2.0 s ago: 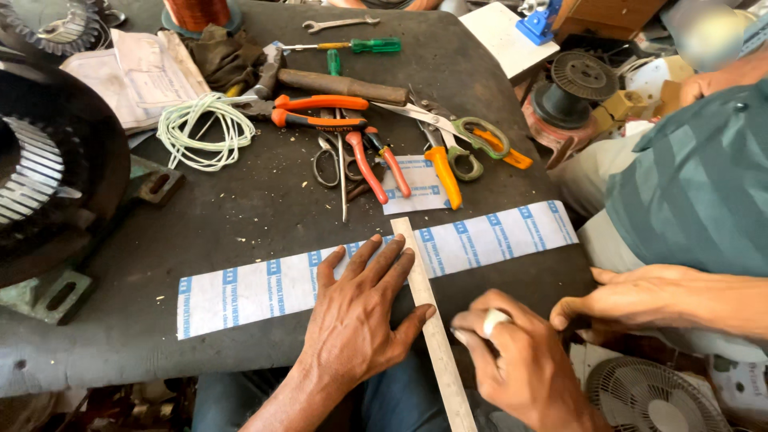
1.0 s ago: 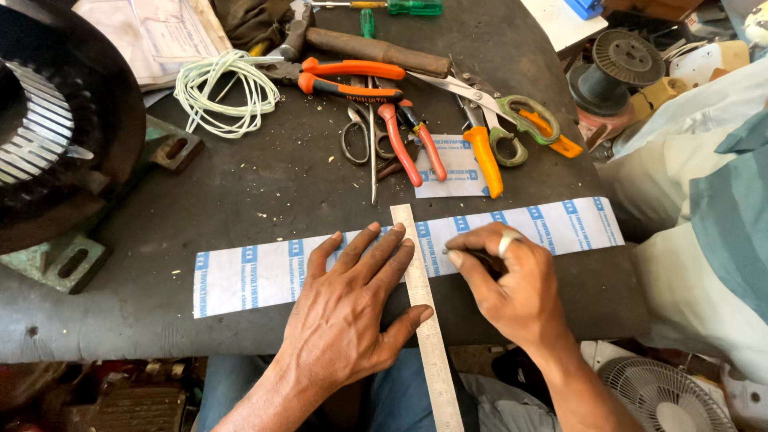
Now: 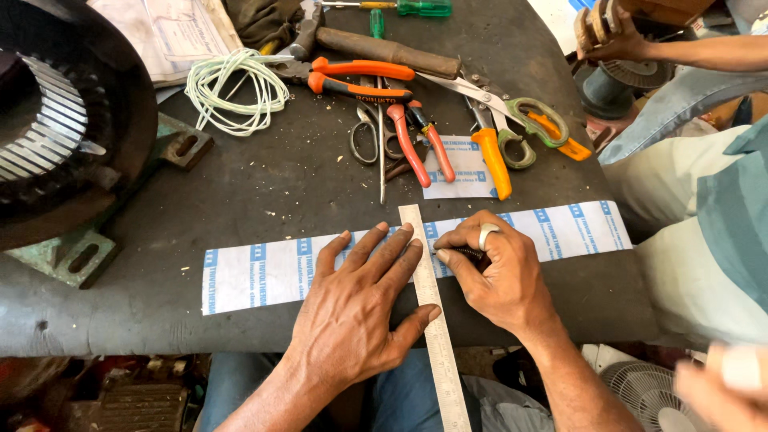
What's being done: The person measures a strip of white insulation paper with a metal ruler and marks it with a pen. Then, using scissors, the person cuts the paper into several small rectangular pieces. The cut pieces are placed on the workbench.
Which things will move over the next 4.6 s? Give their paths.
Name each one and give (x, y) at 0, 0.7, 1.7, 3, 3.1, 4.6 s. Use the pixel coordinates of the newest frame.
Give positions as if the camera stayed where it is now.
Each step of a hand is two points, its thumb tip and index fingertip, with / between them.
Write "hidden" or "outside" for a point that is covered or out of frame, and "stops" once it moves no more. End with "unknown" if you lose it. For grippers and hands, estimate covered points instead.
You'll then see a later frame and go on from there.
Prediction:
metal ruler: (434, 326) (435, 333) (403, 345) (390, 326) (391, 325) (351, 343)
short dark metal marking pen: (463, 253) (441, 239) (499, 338) (424, 256) (417, 245) (399, 263)
left hand: (433, 315)/(413, 243) (429, 316)/(409, 250) (398, 318)/(375, 250) (390, 316)/(371, 244) (390, 316)/(369, 244) (349, 324)/(331, 251)
right hand: (444, 251)/(441, 244) (432, 241)/(433, 237) (482, 338)/(478, 322) (403, 254)/(404, 247) (398, 239)/(399, 232) (385, 260)/(382, 251)

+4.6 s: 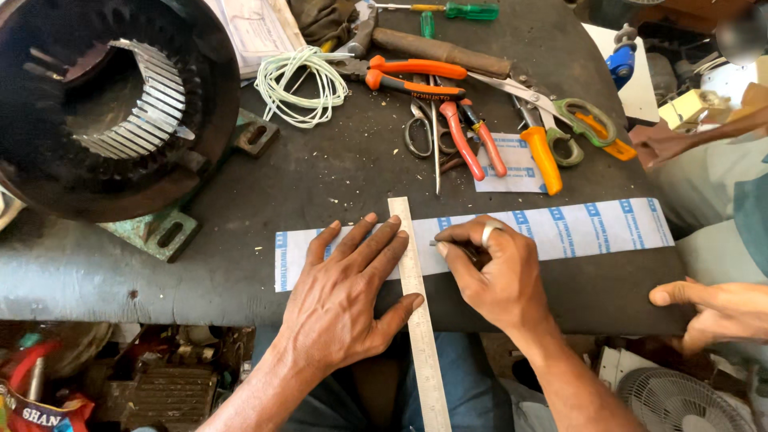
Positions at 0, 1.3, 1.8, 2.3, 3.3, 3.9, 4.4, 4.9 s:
metal ruler: (419, 319) (418, 323) (372, 337) (378, 328) (376, 312) (357, 337) (335, 340) (339, 327)
long white and blue insulation paper strip: (475, 240) (472, 242) (468, 250) (465, 247) (463, 238) (455, 245) (472, 248) (464, 242)
short dark metal marking pen: (462, 247) (458, 316) (504, 346) (418, 253) (386, 222) (454, 373) (433, 341) (384, 256)
left hand: (417, 302)/(399, 233) (415, 303)/(396, 235) (368, 307)/(349, 239) (375, 305)/(358, 237) (372, 300)/(360, 236) (352, 306)/(336, 238) (332, 315)/(315, 242) (339, 308)/(326, 239)
right hand: (448, 244)/(445, 235) (448, 324)/(448, 310) (504, 346)/(493, 331) (402, 253)/(400, 244) (381, 216)/(383, 215) (438, 367)/(435, 360) (424, 341)/(413, 324) (372, 260)/(367, 246)

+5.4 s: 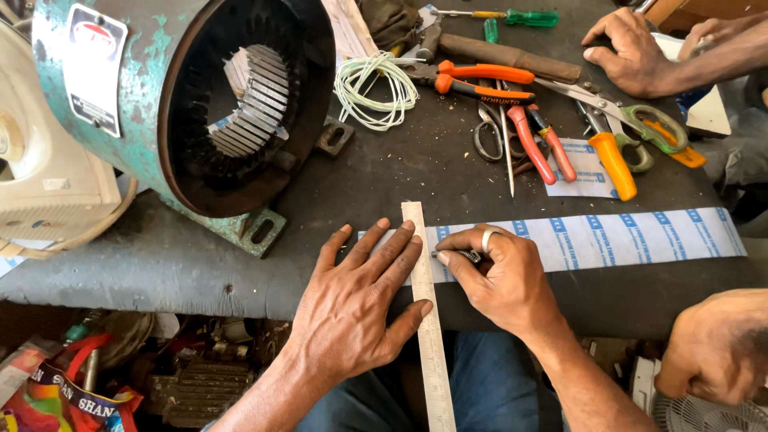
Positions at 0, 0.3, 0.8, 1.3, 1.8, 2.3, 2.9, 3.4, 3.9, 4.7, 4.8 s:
metal ruler: (427, 322) (425, 322) (425, 323) (392, 340) (389, 335) (388, 321) (388, 319) (387, 318) (391, 319) (441, 124) (447, 123)
short dark metal marking pen: (462, 254) (452, 262) (446, 275) (543, 338) (466, 305) (423, 253) (413, 256) (400, 221) (407, 430) (487, 159) (482, 152)
left hand: (427, 306)/(412, 239) (424, 306)/(409, 241) (424, 305)/(407, 239) (392, 311)/(375, 240) (385, 310)/(366, 241) (390, 307)/(371, 239) (386, 307)/(370, 238) (384, 306)/(368, 239) (390, 306)/(366, 234) (392, 332)/(381, 229) (394, 325)/(380, 232)
right hand: (445, 254)/(443, 247) (440, 264)/(438, 255) (437, 276)/(438, 268) (537, 332)/(525, 315) (453, 299)/(450, 285) (410, 255)/(406, 247) (402, 258)/(401, 252) (391, 222)/(388, 218) (403, 407)/(402, 406) (470, 178)/(469, 170) (478, 160)/(474, 144)

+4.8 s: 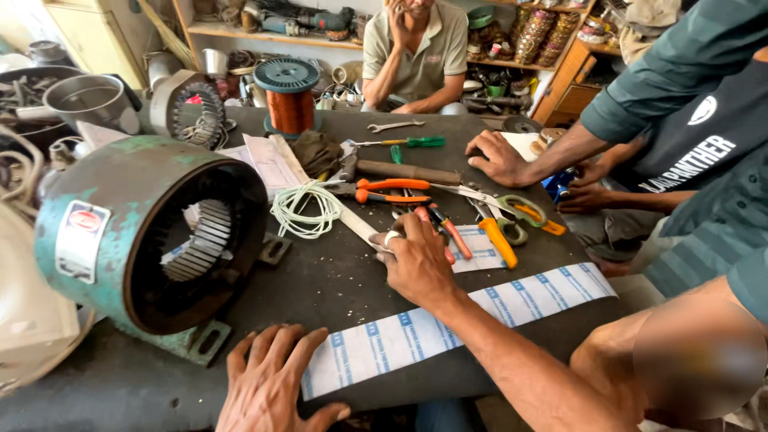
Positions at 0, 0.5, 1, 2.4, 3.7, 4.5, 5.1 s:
metal ruler: (364, 230) (393, 270) stops
long white and blue insulation paper strip: (462, 316) (462, 316) (462, 316) (458, 323) (465, 332) (473, 314) (483, 311)
green-handled scissors: (494, 202) (497, 214) (533, 231) outside outside outside outside
left hand: (339, 415)/(319, 328) outside/(318, 354) (291, 418)/(302, 386) (316, 378)/(300, 346) (312, 300)/(295, 276) (340, 364)/(314, 332) (342, 367)/(320, 333)
right hand: (391, 255)/(386, 244) (509, 228)/(520, 216) (527, 261)/(547, 249) outside (613, 398)/(616, 399) (612, 384)/(616, 372) (622, 395)/(632, 399)

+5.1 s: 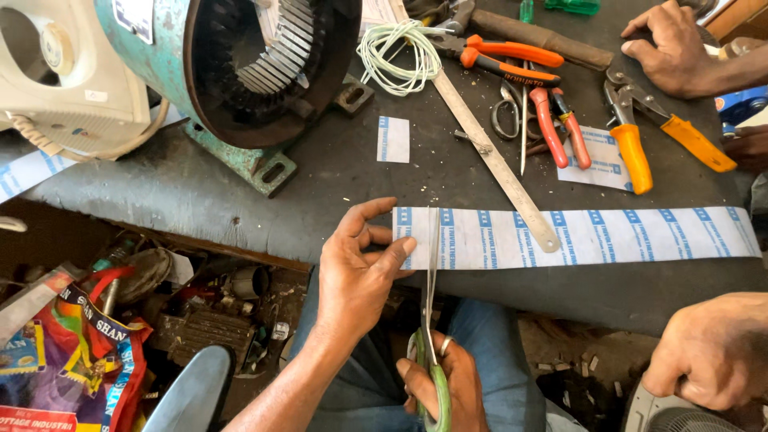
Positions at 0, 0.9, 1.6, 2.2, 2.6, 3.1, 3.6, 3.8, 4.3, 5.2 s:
long white and blue insulation paper strip: (576, 238) (572, 238) (578, 241) (582, 237) (576, 235) (582, 238) (582, 236) (585, 236) (590, 236) (594, 238)
green-handled scissors: (428, 330) (427, 335) (448, 338) (464, 335) (478, 382) (453, 340) (438, 326) (436, 327) (435, 325) (435, 314)
small rectangular paper piece: hidden hidden (398, 176) (400, 142) stops
left hand: (410, 242)/(393, 202) (406, 245)/(391, 202) (391, 169)/(373, 138) (430, 221)/(437, 204) (417, 227)/(432, 204) (450, 235)/(421, 193) (442, 242)/(436, 213) (444, 245)/(437, 214) (445, 246)/(436, 216) (438, 245)/(434, 214)
right hand: (706, 374)/(719, 383) (690, 363)/(696, 348) (690, 359)/(690, 339) (689, 364)/(699, 345) (679, 366)/(688, 347) (696, 358)/(704, 336) (708, 373)/(729, 371) (692, 386)/(689, 401) (684, 388)/(693, 403) (672, 355)/(662, 347)

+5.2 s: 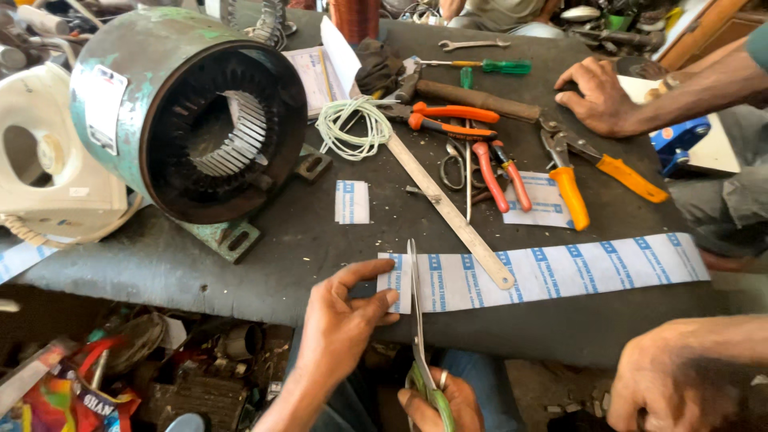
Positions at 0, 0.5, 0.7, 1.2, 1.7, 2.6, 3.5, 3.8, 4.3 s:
long white and blue insulation paper strip: (544, 271) (562, 274) (562, 274) (562, 283) (561, 272) (560, 268) (555, 268) (556, 270) (560, 273)
green-handled scissors: (420, 358) outside outside (476, 386) (453, 380) (440, 377) (438, 388) (434, 389) (437, 370)
left hand: (393, 293)/(389, 263) (371, 212)/(363, 192) (399, 263)/(414, 242) (420, 283)/(402, 261) (423, 287)/(421, 269) (423, 295)/(419, 267) (419, 295)/(414, 265) (418, 299)/(412, 268) (418, 305)/(412, 276)
right hand: (653, 381)/(641, 373) (688, 394)/(689, 370) (686, 393)/(685, 371) (676, 385)/(679, 367) (518, 363)/(536, 379) (436, 424)/(430, 412) (438, 431)/(433, 413) (428, 427)/(429, 407) (430, 401)/(435, 393)

